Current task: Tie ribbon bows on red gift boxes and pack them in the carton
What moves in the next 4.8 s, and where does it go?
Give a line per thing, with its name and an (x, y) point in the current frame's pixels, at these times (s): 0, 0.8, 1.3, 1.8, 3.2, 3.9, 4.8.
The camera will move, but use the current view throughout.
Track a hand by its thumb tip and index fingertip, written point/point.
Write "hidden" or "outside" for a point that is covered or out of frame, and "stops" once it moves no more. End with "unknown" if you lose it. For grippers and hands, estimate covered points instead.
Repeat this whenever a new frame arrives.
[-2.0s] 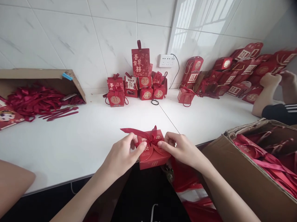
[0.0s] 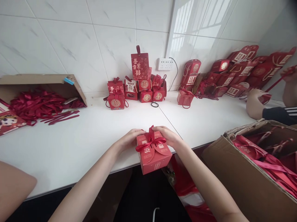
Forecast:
square red gift box with ribbon bow: (154, 152) (155, 152) (156, 151) (161, 135) (158, 148) (158, 149) (178, 156)
left hand: (149, 131)/(144, 137) (139, 137)/(148, 133) (145, 142)/(152, 136) (157, 179)/(164, 177) (151, 135)/(143, 142) (149, 138)/(143, 143) (186, 191)/(198, 194)
right hand: (152, 128)/(153, 132) (165, 156)/(170, 142) (154, 167)/(166, 139) (178, 143)/(185, 128) (169, 156)/(161, 128) (169, 159)/(162, 128) (182, 176)/(203, 136)

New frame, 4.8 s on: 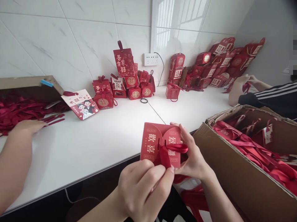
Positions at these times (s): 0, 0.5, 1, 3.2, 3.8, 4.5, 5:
square red gift box with ribbon bow: (161, 146) (173, 144) (258, 154) hidden hidden hidden hidden
red gift box with bow and cord handle: (173, 92) (173, 92) (173, 92) (173, 92) (169, 92) (117, 119) (115, 119)
left hand: (165, 174)/(174, 175) (153, 126)/(152, 125) (177, 128)/(178, 129) (167, 132)/(172, 133) (131, 120)/(134, 121) (107, 112)/(106, 109) (101, 109)/(107, 112)
right hand: (166, 163)/(180, 124) (182, 161)/(197, 127) outside/(254, 147) (238, 104)/(239, 101) (165, 89)/(176, 86) (123, 102)/(127, 100) (120, 116)/(121, 111)

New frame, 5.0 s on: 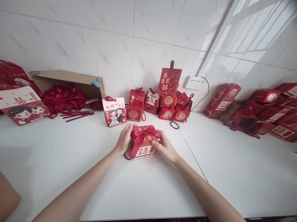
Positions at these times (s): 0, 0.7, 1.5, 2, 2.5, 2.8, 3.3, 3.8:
red gift box with bow and cord handle: (144, 142) (147, 148) (149, 147) (151, 150) (150, 148) (150, 148) (149, 147) (156, 139)
left hand: (134, 126)/(138, 130) (141, 133)/(144, 135) (141, 130)/(137, 131) (145, 133)/(138, 141) (141, 132)/(136, 140) (141, 132)/(136, 139) (144, 132)/(140, 138) (153, 157)/(156, 160)
right hand: (152, 142)/(153, 133) (160, 148)/(166, 157) (160, 129)/(161, 138) (159, 133)/(165, 141) (160, 134)/(163, 142) (160, 135)/(163, 139) (154, 156)/(159, 127) (151, 153)/(172, 127)

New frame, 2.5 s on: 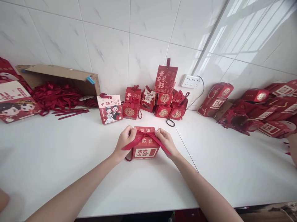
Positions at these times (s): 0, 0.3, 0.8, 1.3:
red gift box with bow and cord handle: (145, 144) (144, 144) (144, 143) (150, 134)
left hand: (136, 128)/(131, 136) (136, 128)/(131, 135) (139, 128)/(135, 134) (148, 151)/(150, 154)
right hand: (155, 130)/(158, 137) (155, 130)/(158, 135) (149, 151)/(154, 123) (146, 149)/(166, 123)

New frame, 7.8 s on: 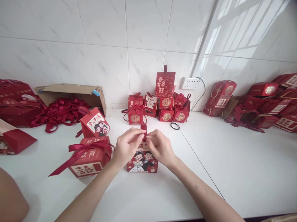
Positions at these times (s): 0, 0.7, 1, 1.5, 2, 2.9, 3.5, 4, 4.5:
red and white gift box with cartoon wedding couple: (143, 157) (143, 158) (144, 156) (143, 157) (143, 157) (143, 159) (143, 159) (156, 132) (150, 136)
left hand: (142, 135)/(146, 133) (140, 139)/(147, 129) (140, 139)/(148, 129) (140, 138)/(146, 129) (142, 139)/(147, 129) (142, 140)/(148, 129) (142, 138)/(144, 126) (151, 149)/(139, 123) (141, 134)/(140, 130)
right hand: (149, 139)/(148, 139) (150, 139)/(147, 137) (149, 139)/(147, 136) (149, 138)/(148, 138) (149, 138)/(148, 140) (147, 139)/(147, 141) (148, 137)/(146, 140) (176, 119)/(177, 124) (158, 130)/(157, 131)

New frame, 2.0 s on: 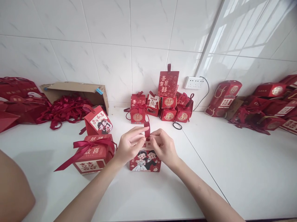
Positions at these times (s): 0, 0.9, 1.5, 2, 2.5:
red and white gift box with cartoon wedding couple: (146, 157) (145, 158) (146, 158) (159, 132) (152, 136)
left hand: (144, 138)/(149, 129) (144, 139)/(150, 129) (144, 138)/(146, 125) (153, 149)/(141, 122) (144, 133)/(142, 129)
right hand: (152, 138)/(151, 140) (150, 138)/(150, 140) (150, 137)/(148, 139) (179, 119)/(179, 125) (160, 130)/(159, 131)

